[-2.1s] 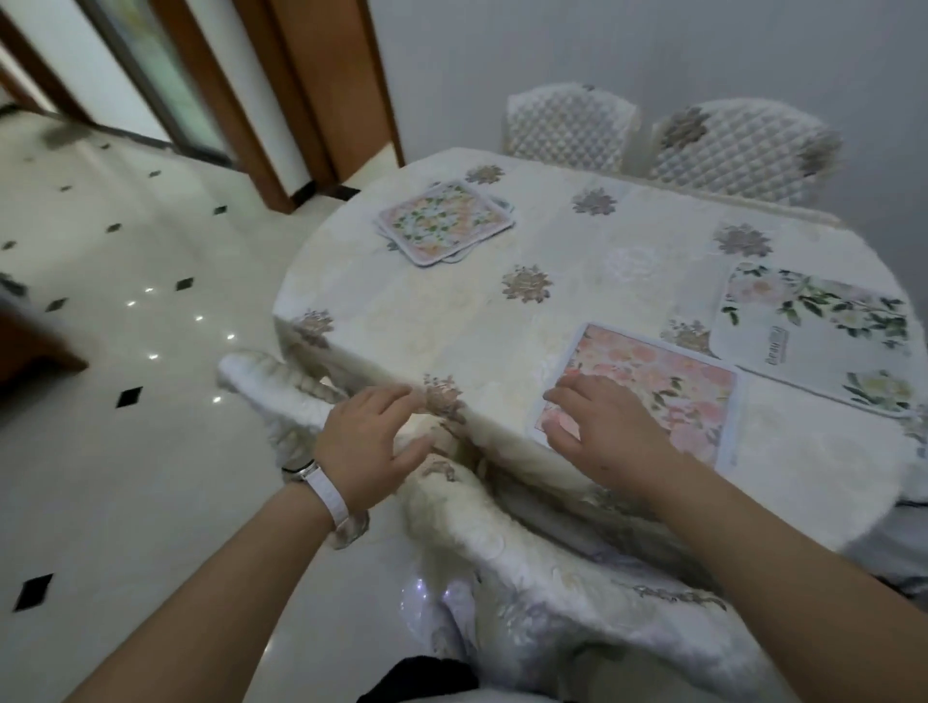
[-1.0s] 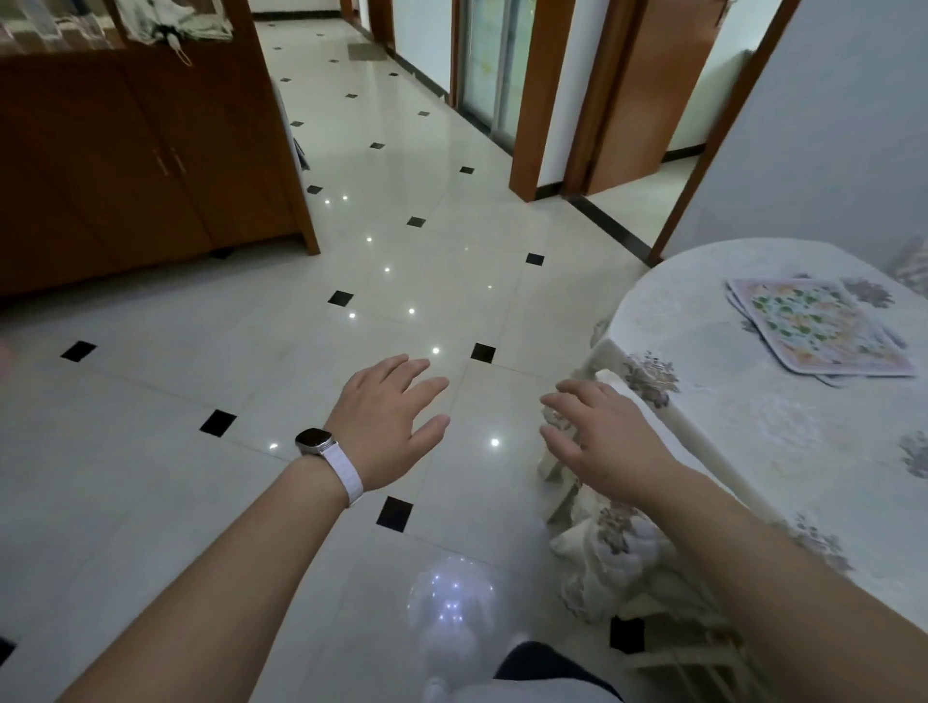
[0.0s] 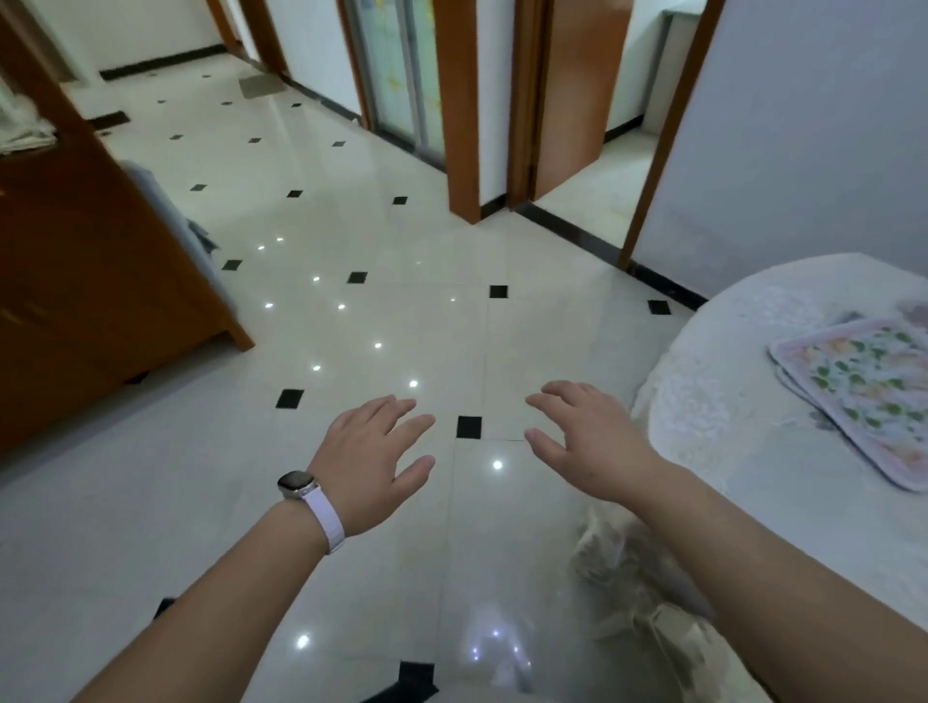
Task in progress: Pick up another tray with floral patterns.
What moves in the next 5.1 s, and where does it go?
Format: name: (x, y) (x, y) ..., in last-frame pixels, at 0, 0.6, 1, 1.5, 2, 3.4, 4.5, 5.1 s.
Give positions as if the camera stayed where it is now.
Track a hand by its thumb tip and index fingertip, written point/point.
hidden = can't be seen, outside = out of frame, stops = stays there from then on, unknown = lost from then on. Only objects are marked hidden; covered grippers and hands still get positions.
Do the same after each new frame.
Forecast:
pink-bordered tray with peach flowers and green leaves: (870, 394) (870, 394) (870, 394) (870, 394) (870, 394) (886, 392) (896, 385) (891, 364)
left hand: (425, 456)/(424, 424) (481, 276)/(489, 265) (524, 223)/(536, 216) (671, 208)/(682, 204) (823, 224)/(840, 224) (926, 331)/outside outside outside
right hand: (531, 430)/(530, 402) (545, 287)/(562, 273) (572, 238)/(594, 231) (709, 234)/(728, 232) (847, 265)/(872, 275) (859, 366)/(852, 387) (866, 379)/(880, 391) (844, 344)/(856, 355)

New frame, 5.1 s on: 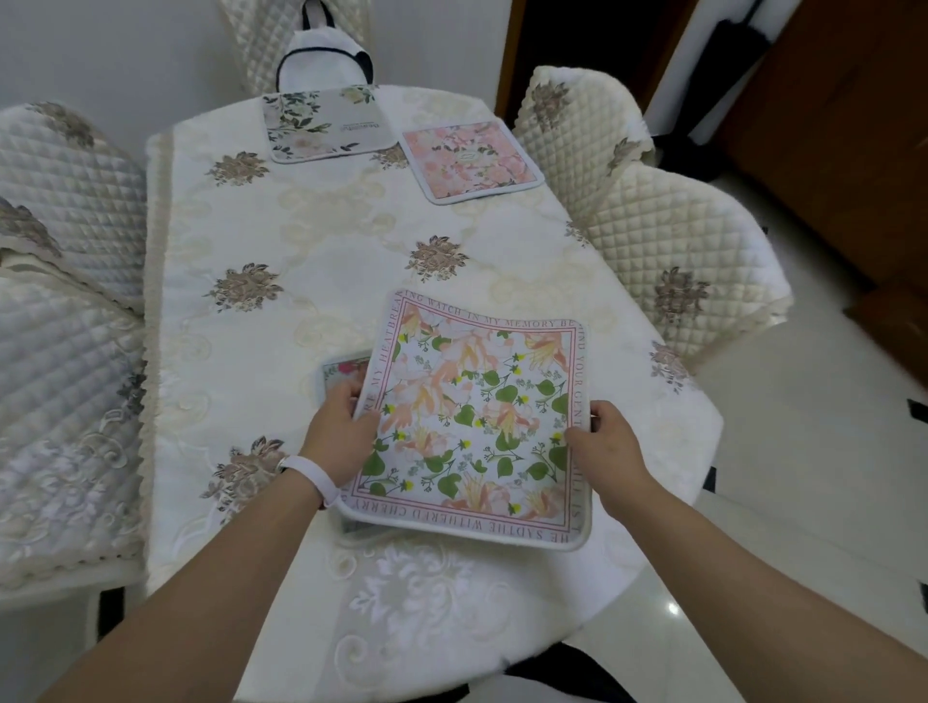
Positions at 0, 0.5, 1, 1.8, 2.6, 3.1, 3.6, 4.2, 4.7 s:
pink-bordered tray with peach flowers and green leaves: (470, 417) (629, 430) (896, 466) outside (884, 206) (804, 149) (679, 138) (605, 208) (590, 255)
left hand: (375, 407)/(378, 394) (550, 413)/(555, 400) (865, 436)/(871, 429) (922, 296)/outside (870, 173)/(864, 166) (808, 132)/(800, 129) (682, 143)/(675, 142) (636, 241)/(633, 242) (641, 290)/(641, 295)
right hand: (574, 428)/(572, 412) (758, 464)/(753, 443) outside outside outside (872, 129)/(870, 111) (726, 96)/(723, 77) (617, 149)/(602, 141) (574, 199)/(559, 196)

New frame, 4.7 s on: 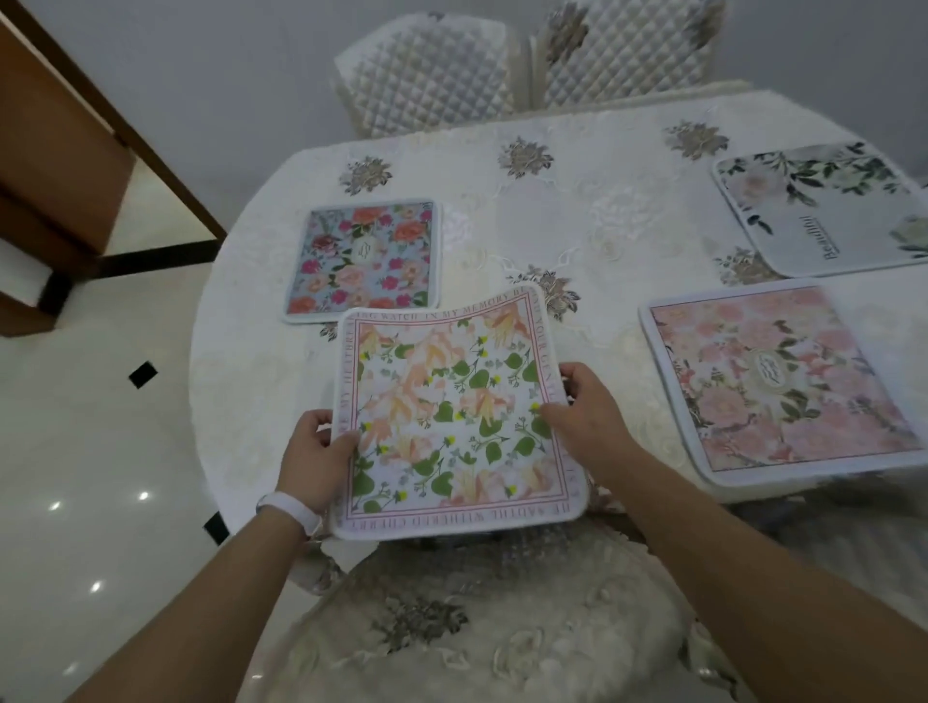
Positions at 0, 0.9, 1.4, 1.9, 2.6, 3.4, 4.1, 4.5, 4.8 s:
left hand: (354, 427)/(346, 421) (362, 421)/(356, 414) (377, 471)/(353, 439) (390, 503)/(369, 458) (383, 511)/(375, 475) (382, 522)/(376, 487) (381, 516)/(371, 486) (350, 501)/(355, 469) (297, 523)/(300, 472)
right hand: (540, 405)/(543, 377) (527, 404)/(530, 388) (520, 460)/(535, 426) (529, 502)/(522, 454) (530, 502)/(522, 462) (536, 504)/(525, 471) (526, 503)/(522, 466) (491, 479)/(500, 448) (412, 504)/(431, 455)

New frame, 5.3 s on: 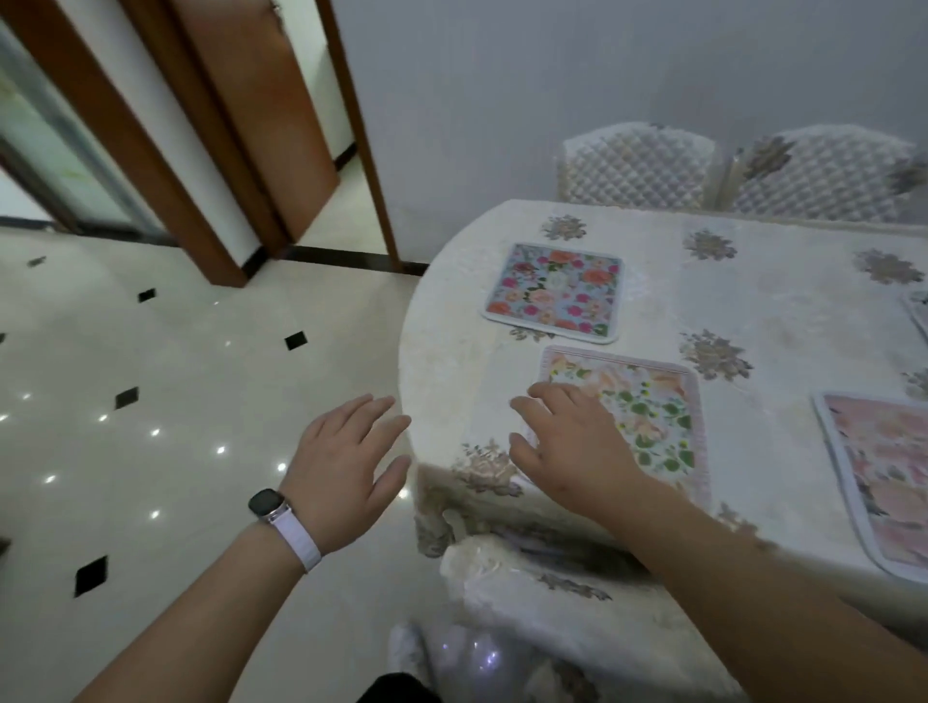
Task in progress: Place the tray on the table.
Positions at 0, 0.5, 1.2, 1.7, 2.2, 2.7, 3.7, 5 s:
left hand: (401, 457)/(400, 426) (168, 423)/(179, 403) (135, 323)/(150, 311) (247, 219)/(256, 211) (336, 183)/(348, 178) (393, 157)/(409, 157) (512, 190)/(531, 202) (548, 236)/(559, 235)
right hand: (521, 434)/(524, 413) (266, 394)/(286, 375) (221, 305)/(249, 299) (306, 220)/(321, 216) (377, 200)/(395, 210) (417, 164)/(438, 168) (516, 249)/(532, 264) (522, 303)/(530, 311)

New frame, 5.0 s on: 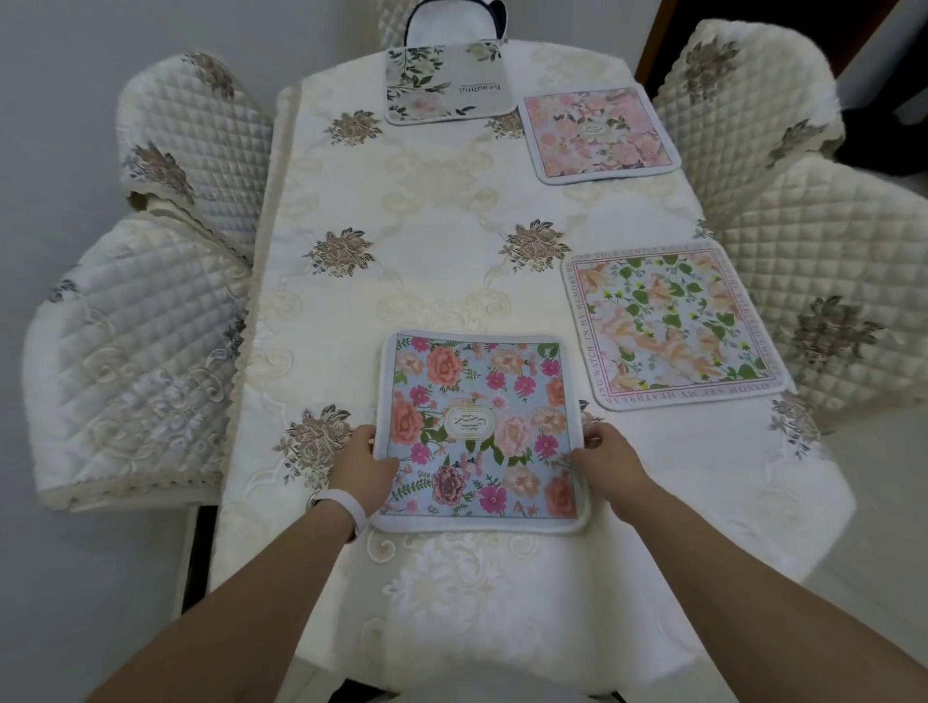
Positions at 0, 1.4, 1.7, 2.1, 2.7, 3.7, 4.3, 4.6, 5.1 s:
blue tray with pink and orange roses: (478, 428) (73, 528) outside outside (72, 254) (288, 232) (263, 180) (260, 134) (302, 116)
left hand: (394, 456)/(389, 436) outside outside outside outside (221, 193)/(222, 179) (183, 149)/(185, 135) (184, 118)/(187, 99) (242, 101)/(246, 86)
right hand: (572, 452)/(575, 439) (175, 533)/(168, 516) (4, 560)/outside outside (131, 272)/(130, 248) (261, 277)/(275, 261) (235, 225)/(249, 207) (244, 158)/(253, 142) (305, 121)/(315, 116)

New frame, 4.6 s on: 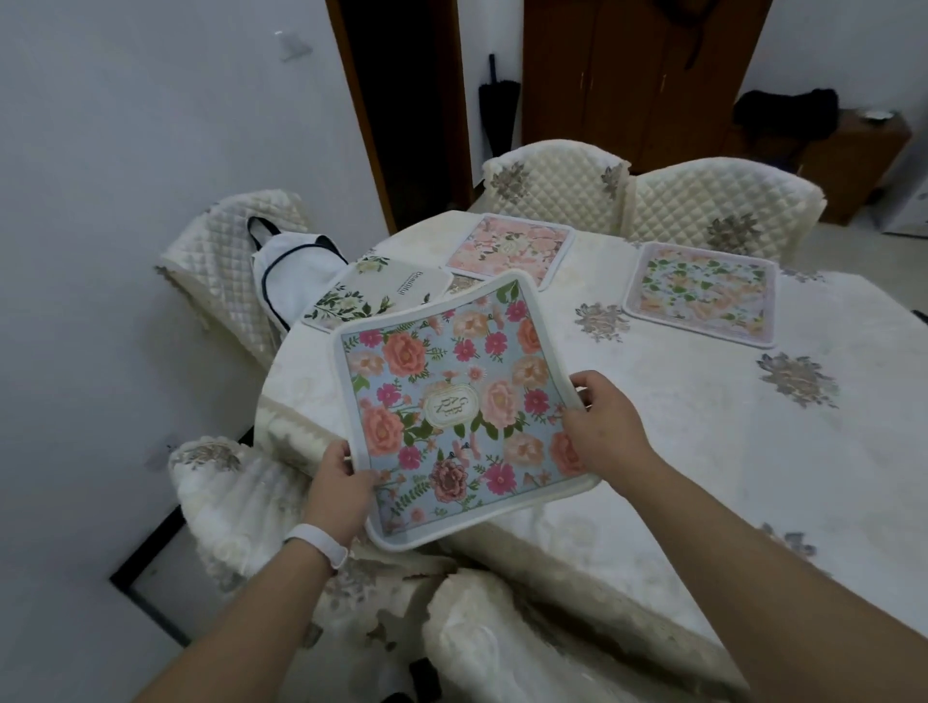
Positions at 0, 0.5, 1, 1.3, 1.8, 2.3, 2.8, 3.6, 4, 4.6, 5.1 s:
blue tray with pink and orange roses: (460, 410) (358, 391) (379, 399) (386, 413) (384, 415) (385, 418) (383, 419) (384, 405) stops
left hand: (377, 472)/(375, 449) (303, 441)/(303, 422) (313, 423)/(314, 409) (321, 428)/(321, 418) (354, 388)/(361, 380) (390, 370)/(403, 365) (378, 360)/(373, 362) (336, 379)/(338, 379) (341, 385)/(344, 379) (316, 448)/(330, 408) (310, 452)/(331, 412)
right hand: (569, 403)/(559, 386) (437, 380)/(435, 370) (445, 414)/(448, 407) (450, 436)/(456, 427) (431, 470)/(455, 481) (386, 462)/(404, 464) (404, 466)/(417, 455) (447, 407)/(459, 401) (462, 422)/(478, 415) (403, 467)/(443, 449) (384, 494)/(433, 453)

